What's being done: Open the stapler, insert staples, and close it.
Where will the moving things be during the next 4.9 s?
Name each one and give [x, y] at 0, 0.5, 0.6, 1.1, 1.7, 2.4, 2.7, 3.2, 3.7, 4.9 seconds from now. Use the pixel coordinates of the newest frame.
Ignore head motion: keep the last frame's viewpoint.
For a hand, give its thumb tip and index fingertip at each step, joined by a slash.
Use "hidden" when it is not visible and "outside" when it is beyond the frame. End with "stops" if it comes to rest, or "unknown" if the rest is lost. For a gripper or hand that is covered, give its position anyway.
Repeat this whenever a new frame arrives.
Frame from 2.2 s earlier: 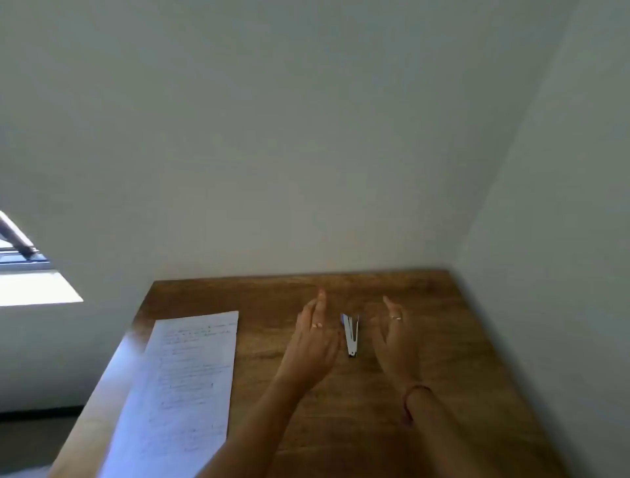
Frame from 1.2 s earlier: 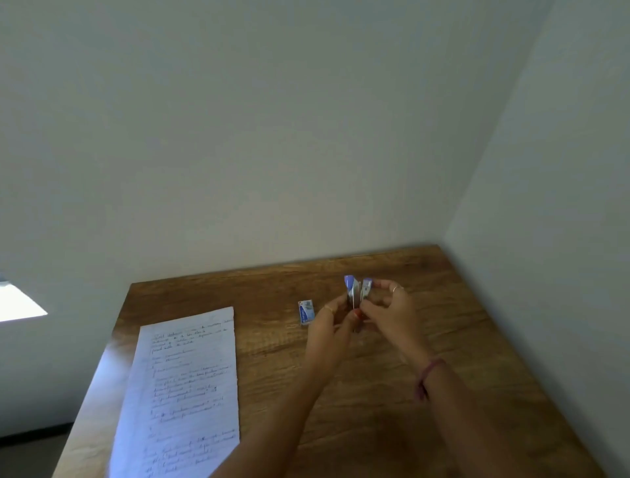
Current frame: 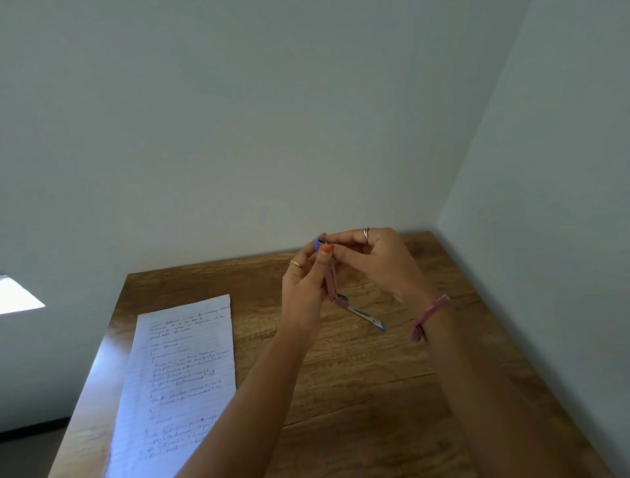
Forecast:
small silver and blue stapler: [337, 291] [341, 289] [339, 283] [353, 289] [348, 297] [351, 313] [349, 314] [339, 311] stops
left hand: [329, 250]/[334, 243] [330, 250]/[334, 242] [322, 247]/[325, 238] [311, 273]/[329, 278] [345, 288]/[361, 294] [351, 302]/[363, 304] [348, 303]/[360, 303] [337, 302]/[348, 303] [342, 299]/[352, 296] [338, 296]/[347, 297]
right hand: [330, 249]/[324, 239] [328, 249]/[333, 243] [346, 247]/[348, 242] [373, 252]/[373, 248] [370, 249]/[364, 240] [359, 278]/[353, 277] [356, 287]/[349, 290] [349, 301]/[342, 298] [343, 309]/[341, 293] [371, 290]/[351, 279]

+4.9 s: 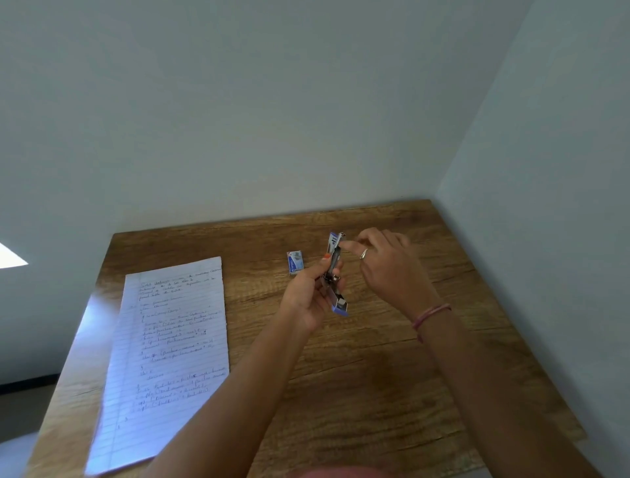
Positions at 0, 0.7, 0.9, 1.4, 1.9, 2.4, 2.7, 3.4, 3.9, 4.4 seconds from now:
small silver and blue stapler: [333, 273] [331, 283] [332, 287] [339, 290] [341, 291] [336, 294] [347, 284] [370, 274] [356, 281] [342, 273]
left hand: [332, 259]/[343, 260] [332, 270]/[340, 270] [333, 274]/[340, 277] [337, 280]/[347, 281] [339, 283]/[350, 284] [337, 283]/[347, 283] [350, 280]/[352, 272] [357, 278]/[362, 258] [344, 282]/[346, 271] [346, 268]/[342, 264]
right hand: [367, 255]/[346, 243] [365, 268]/[357, 260] [363, 272]/[350, 273] [347, 268]/[343, 268] [344, 272]/[342, 272] [348, 274]/[341, 274] [357, 279]/[346, 280] [372, 278]/[359, 277] [383, 286]/[375, 278] [369, 281]/[370, 266]

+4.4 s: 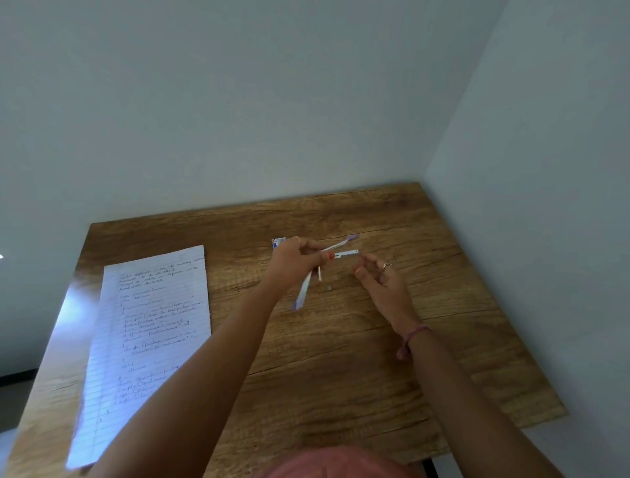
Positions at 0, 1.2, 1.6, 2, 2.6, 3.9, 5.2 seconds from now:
small silver and blue stapler: [321, 259] [338, 241] [343, 234] [340, 231] stops
small blue and white staple box: [278, 243] [278, 243] [278, 243] [278, 243] [288, 266] [279, 283] [288, 270]
left hand: [331, 253]/[327, 250] [323, 233]/[339, 242] [284, 239]/[291, 236] [297, 254]/[268, 247] [292, 273]/[277, 262] [287, 290]/[270, 267] [288, 290]/[274, 269]
right hand: [355, 267]/[356, 251] [356, 261]/[364, 261] [355, 255]/[362, 261] [347, 264]/[355, 256] [317, 238]/[315, 235] [276, 273]/[282, 274] [327, 282]/[326, 280]

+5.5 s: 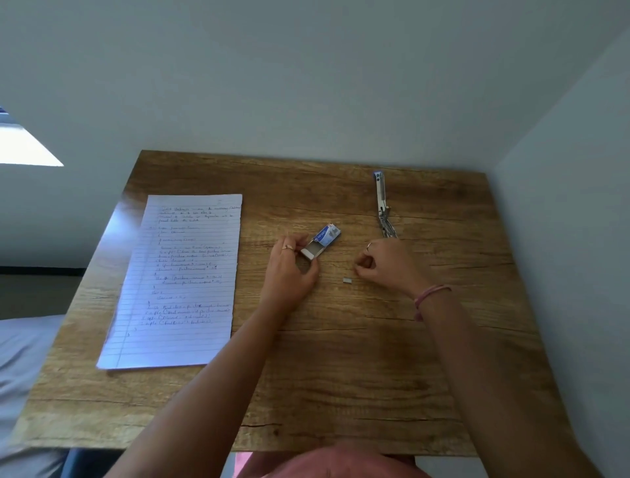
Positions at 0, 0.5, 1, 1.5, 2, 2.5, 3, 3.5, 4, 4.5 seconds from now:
small silver and blue stapler: [384, 212] [384, 212] [384, 212] [384, 212] [384, 212] [384, 212] [390, 217] [386, 231] stops
small blue and white staple box: [321, 240] [316, 244] [319, 244] [314, 242] [307, 237] stops
short strip of metal staples: [346, 281] [346, 281] [346, 281] [347, 280] [348, 280] [389, 267] [394, 274] [383, 304] [396, 294] [410, 280]
left hand: [317, 260]/[307, 235] [317, 260]/[306, 235] [319, 259]/[295, 232] [320, 256]/[305, 238] [323, 248]/[296, 228] [380, 208]/[349, 183] [378, 205]/[370, 194] [371, 221]/[367, 209] stops
right hand: [353, 262]/[353, 260] [330, 235]/[324, 228] [328, 240]/[324, 226] [328, 251]/[324, 223] [349, 282]/[348, 270] [389, 274]/[389, 262] [397, 274]/[401, 260] [395, 296]/[393, 285] [393, 298]/[392, 291] [413, 281]/[408, 275]

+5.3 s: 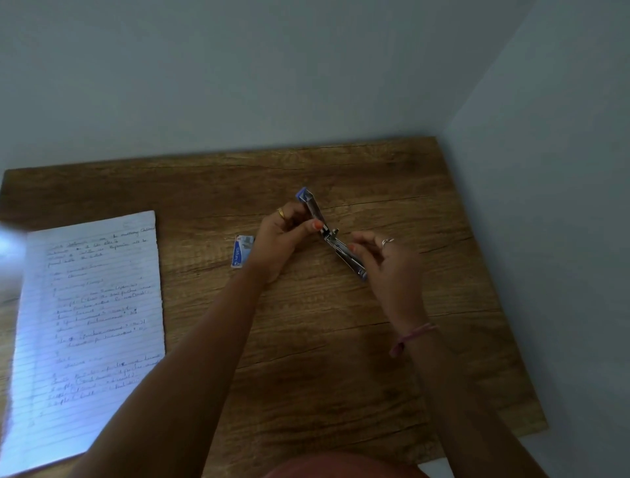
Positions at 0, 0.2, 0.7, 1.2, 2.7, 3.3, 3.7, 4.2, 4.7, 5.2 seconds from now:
right hand: [353, 244]/[353, 231] [345, 243]/[345, 224] [352, 244]/[356, 227] [348, 247]/[352, 232] [406, 266]/[371, 254] [401, 262]/[368, 251] [367, 233]/[332, 219] [394, 251]/[376, 241] [358, 263]/[366, 247] [357, 270]/[366, 253]

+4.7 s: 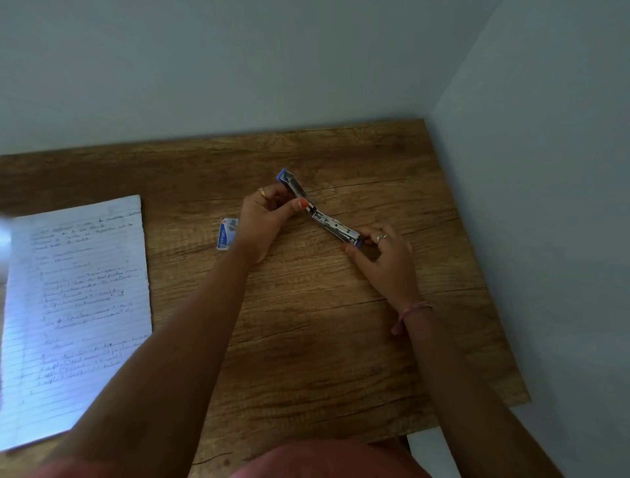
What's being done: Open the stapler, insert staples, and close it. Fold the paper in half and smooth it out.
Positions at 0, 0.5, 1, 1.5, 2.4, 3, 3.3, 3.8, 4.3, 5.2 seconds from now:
small silver and blue stapler: [314, 212] [319, 222] [332, 247] [341, 254] [329, 258] [330, 258] [335, 263] [330, 240] [307, 241] [297, 261]
left hand: [304, 204]/[305, 195] [312, 211]/[312, 195] [326, 239]/[321, 228] [336, 258]/[345, 248] [326, 265]/[339, 261] [329, 264]/[343, 259] [331, 266]/[343, 264] [302, 266]/[292, 248] [248, 280]/[241, 262] [72, 286]/[54, 266]
right hand: [344, 244]/[352, 228] [343, 251]/[353, 234] [346, 262]/[357, 251] [363, 249]/[351, 242] [326, 227]/[308, 238] [328, 229]/[309, 244] [334, 231]/[311, 252] [312, 232]/[321, 230] [283, 234]/[301, 239] [166, 288]/[175, 269]

